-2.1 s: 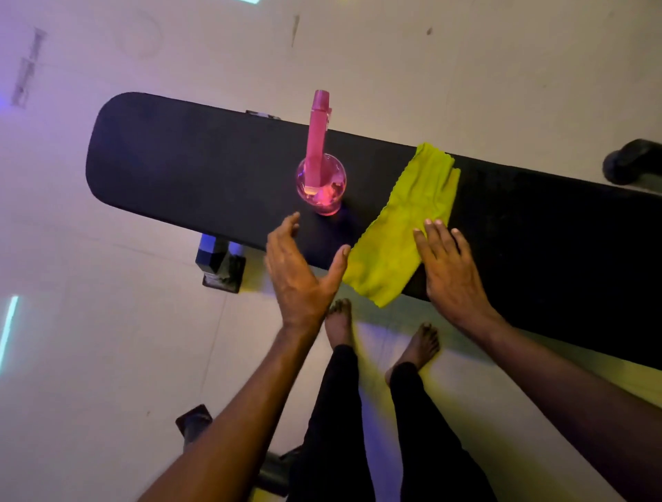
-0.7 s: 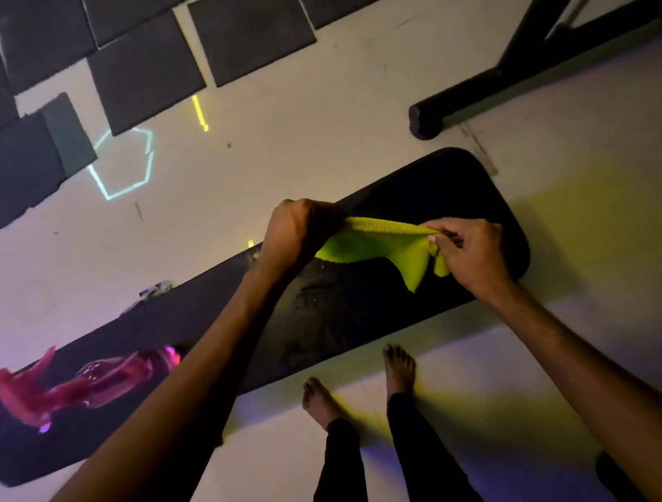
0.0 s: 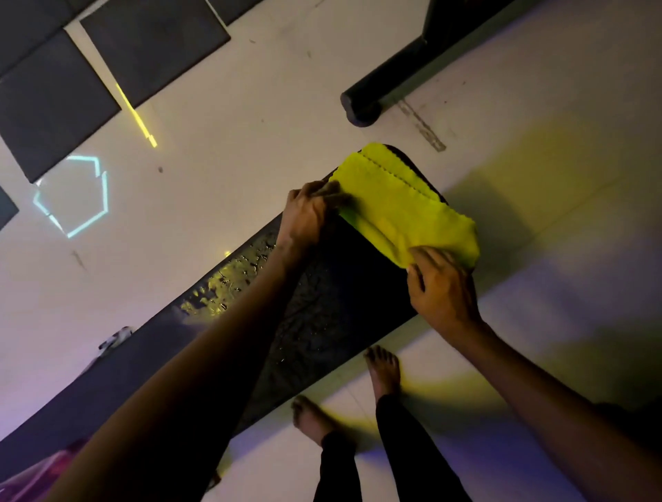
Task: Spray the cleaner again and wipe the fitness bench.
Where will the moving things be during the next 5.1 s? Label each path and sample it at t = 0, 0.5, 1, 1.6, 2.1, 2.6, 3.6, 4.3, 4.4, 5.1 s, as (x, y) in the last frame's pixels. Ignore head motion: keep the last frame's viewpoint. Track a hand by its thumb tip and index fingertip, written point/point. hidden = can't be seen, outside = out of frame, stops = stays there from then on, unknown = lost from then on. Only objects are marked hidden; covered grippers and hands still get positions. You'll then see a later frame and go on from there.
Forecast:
yellow cleaning cloth: (403, 209) (394, 205) (406, 213) (415, 209) (433, 233) (430, 250) (393, 221) (378, 227) (388, 230) (372, 251)
left hand: (336, 212)/(349, 197) (329, 235)/(315, 199) (326, 239)/(310, 204) (324, 237)/(308, 204) (369, 249)/(354, 212) (350, 251)/(339, 212) (309, 248)/(286, 218) (306, 258)/(281, 227) (297, 265)/(270, 235) (286, 279)/(260, 248)
right hand: (416, 266)/(417, 256) (372, 225)/(380, 183) (355, 228)/(366, 183) (373, 226)/(382, 183) (413, 253)/(439, 215) (408, 262)/(435, 220) (362, 181)/(396, 149) (340, 212)/(348, 170) (355, 225)/(359, 181) (336, 247)/(347, 205)

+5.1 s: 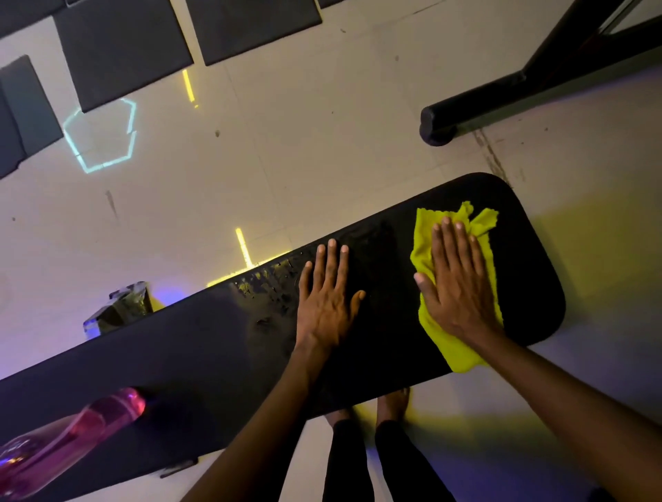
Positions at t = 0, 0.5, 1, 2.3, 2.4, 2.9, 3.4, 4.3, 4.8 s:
yellow cleaning cloth: (455, 282) (437, 289) (431, 308) (429, 323) (431, 321) (398, 301) (357, 306) (301, 301) (332, 319)
left hand: (359, 286)/(339, 247) (356, 292)/(337, 253) (352, 301)/(336, 262) (331, 327)/(314, 290) (302, 329)/(277, 294) (276, 309)/(247, 279) (274, 316)/(248, 283) (238, 344)/(212, 314) (244, 352)/(214, 323)
right hand: (420, 268)/(442, 227) (404, 288)/(414, 243) (400, 293)/(427, 257) (403, 315)/(432, 279) (410, 291)/(450, 264) (363, 276)/(396, 236) (328, 292)/(337, 248) (255, 286)/(271, 244) (298, 321)/(322, 276)

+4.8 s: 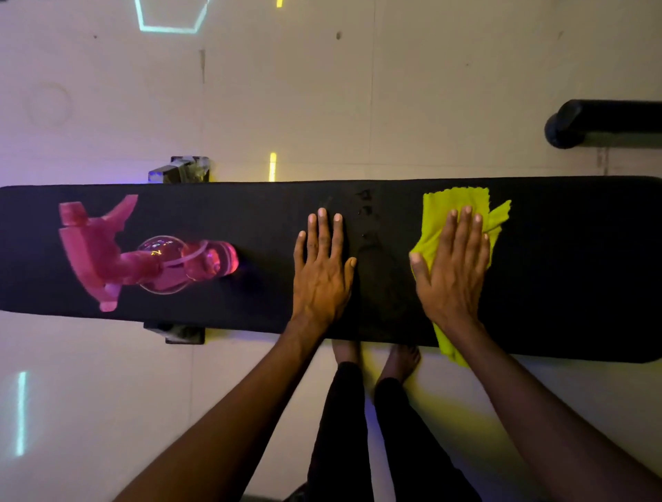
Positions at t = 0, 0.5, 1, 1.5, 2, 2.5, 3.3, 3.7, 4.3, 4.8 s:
yellow cleaning cloth: (455, 261) (463, 292) (486, 295) (468, 294) (421, 274) (403, 270) (342, 260) (383, 274) (378, 278) (378, 279)
left hand: (352, 257)/(333, 217) (362, 279)/(341, 238) (365, 289)/(345, 252) (362, 289)/(343, 253) (322, 293)/(303, 257) (314, 295)/(289, 259) (301, 309)/(276, 272) (296, 313)/(269, 276) (291, 316)/(268, 280) (286, 322)/(259, 286)
right hand: (418, 249)/(460, 216) (435, 317)/(462, 274) (460, 314)/(493, 277) (445, 297)/(457, 261) (383, 248)/(411, 210) (364, 246)/(393, 205) (298, 255)/(298, 210) (344, 254)/(371, 214) (346, 255)/(375, 216) (348, 275)/(370, 234)

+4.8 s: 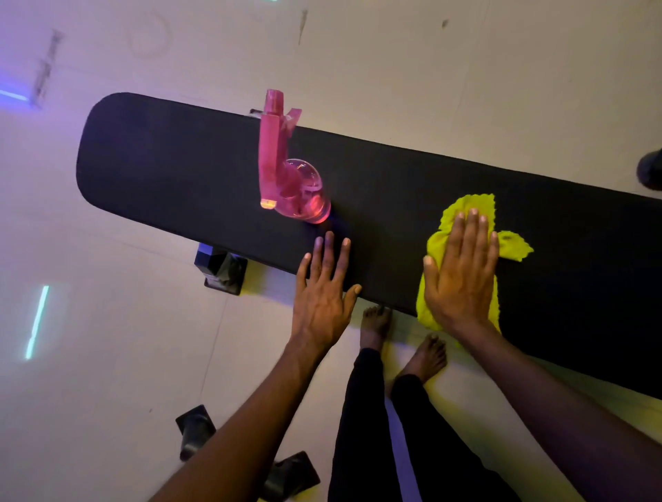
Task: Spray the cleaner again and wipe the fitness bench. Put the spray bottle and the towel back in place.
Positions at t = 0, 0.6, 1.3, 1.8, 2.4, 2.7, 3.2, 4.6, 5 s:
yellow cleaning cloth: (463, 264) (448, 257) (437, 260) (438, 260) (438, 262) (451, 273) (492, 272) (472, 248) (415, 230)
left hand: (358, 284)/(341, 242) (349, 288)/(336, 245) (368, 265)/(369, 252) (409, 261)/(399, 257) (409, 259)/(408, 258) (412, 252)/(413, 252) (444, 279)/(445, 226) (401, 210)/(397, 199) (301, 246)/(244, 208)
right hand: (432, 253)/(468, 218) (416, 247)/(448, 209) (448, 256)/(473, 222) (445, 255)/(458, 258) (457, 265)/(465, 264) (481, 282)/(492, 266) (542, 285)/(562, 263) (482, 234)/(472, 225) (410, 215)/(407, 202)

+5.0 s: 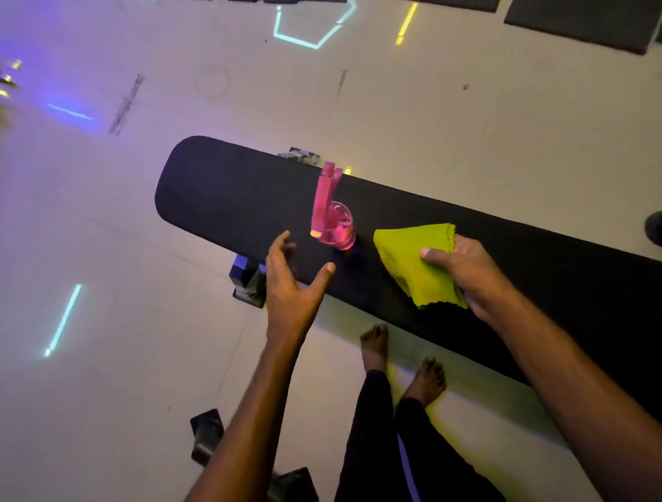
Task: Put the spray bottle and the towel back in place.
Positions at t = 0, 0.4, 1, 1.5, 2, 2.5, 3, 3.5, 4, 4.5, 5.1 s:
pink spray bottle: (331, 215) (333, 208) (381, 186) hidden hidden hidden outside outside outside outside outside
yellow cleaning cloth: (422, 262) (411, 255) (536, 232) hidden hidden hidden outside outside outside outside outside
left hand: (332, 266)/(292, 234) (355, 198)/(322, 154) (418, 145)/(428, 83) unknown
right hand: (418, 250)/(417, 240) (406, 241)/(406, 241) (559, 204)/(544, 201) unknown

